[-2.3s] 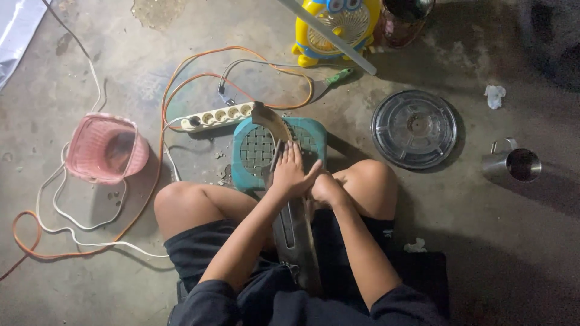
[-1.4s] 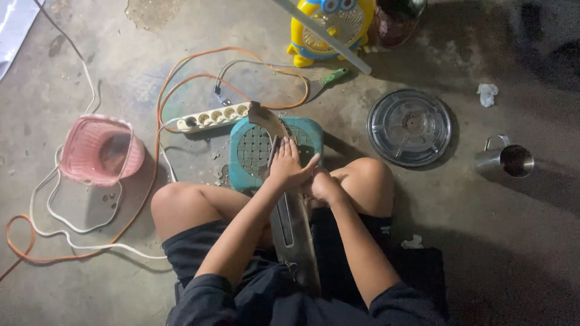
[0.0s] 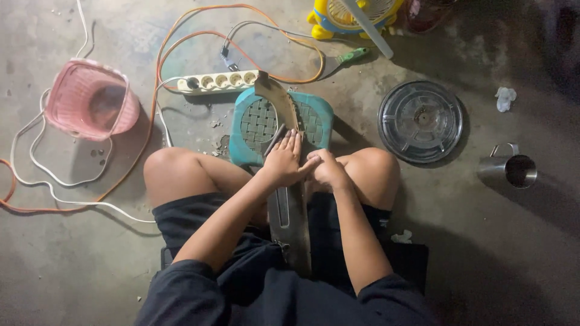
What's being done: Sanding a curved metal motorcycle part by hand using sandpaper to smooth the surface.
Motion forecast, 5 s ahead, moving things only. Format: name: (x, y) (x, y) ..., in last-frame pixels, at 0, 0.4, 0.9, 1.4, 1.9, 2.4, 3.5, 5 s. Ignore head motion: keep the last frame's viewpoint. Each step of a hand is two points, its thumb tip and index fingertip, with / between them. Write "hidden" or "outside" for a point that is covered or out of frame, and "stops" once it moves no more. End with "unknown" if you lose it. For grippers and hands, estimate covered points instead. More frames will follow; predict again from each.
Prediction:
left hand: (318, 162)/(296, 134) (320, 158)/(299, 128) (318, 157)/(299, 130) (320, 146)/(296, 123) (323, 164)/(298, 134) (323, 161)/(300, 134) (322, 171)/(300, 140) (311, 147)/(292, 124)
right hand: (310, 164)/(304, 168) (312, 174)/(304, 171) (312, 171)/(305, 167) (311, 180)/(309, 174) (371, 176)/(396, 161) (378, 218)/(396, 225) (369, 217)/(394, 210) (311, 124)/(313, 125)

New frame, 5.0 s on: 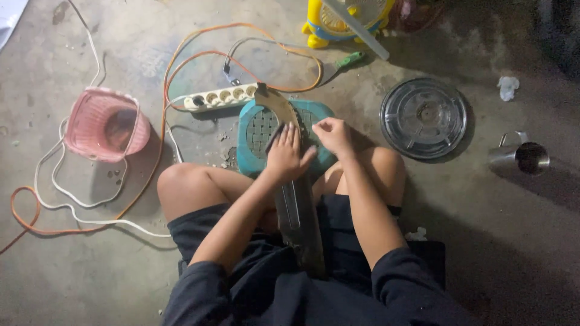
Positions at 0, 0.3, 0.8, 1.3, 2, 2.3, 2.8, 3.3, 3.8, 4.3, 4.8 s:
dark folded sandpaper: (275, 139) (278, 140) (281, 152) (287, 188) (283, 165) (282, 161) (282, 156) (284, 159) stops
left hand: (316, 149)/(295, 128) (322, 157)/(300, 132) (327, 181)/(303, 147) (329, 228)/(310, 188) (327, 194)/(305, 159) (329, 194)/(304, 155) (332, 179)/(303, 148) (328, 183)/(304, 152) (330, 190)/(305, 157) stops
right hand: (314, 127)/(317, 127) (315, 132)/(314, 131) (314, 130)/(313, 130) (309, 137)/(309, 137) (307, 141)/(307, 139) stops

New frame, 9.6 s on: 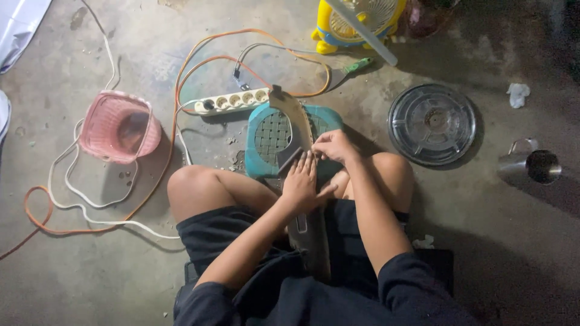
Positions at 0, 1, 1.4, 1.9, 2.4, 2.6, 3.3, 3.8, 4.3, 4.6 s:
left hand: (337, 189)/(312, 158) (343, 200)/(315, 168) (335, 189)/(313, 158) (339, 196)/(314, 164) (341, 190)/(313, 161) (335, 191)/(313, 160) (326, 202)/(315, 173) (331, 197)/(314, 164) stops

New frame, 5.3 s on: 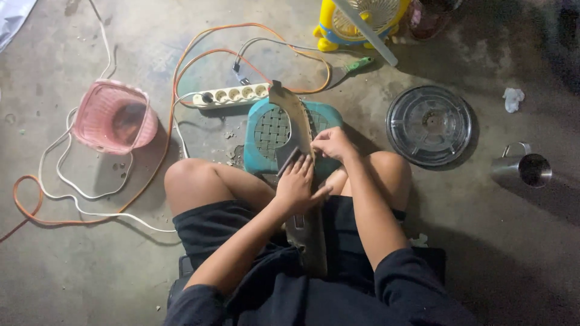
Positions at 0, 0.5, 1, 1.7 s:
dark folded sandpaper: (289, 161) (286, 155) (288, 166) (276, 162)
left hand: (332, 190)/(311, 160) (326, 181)/(308, 154) (331, 200)/(312, 165) (315, 190)/(298, 158)

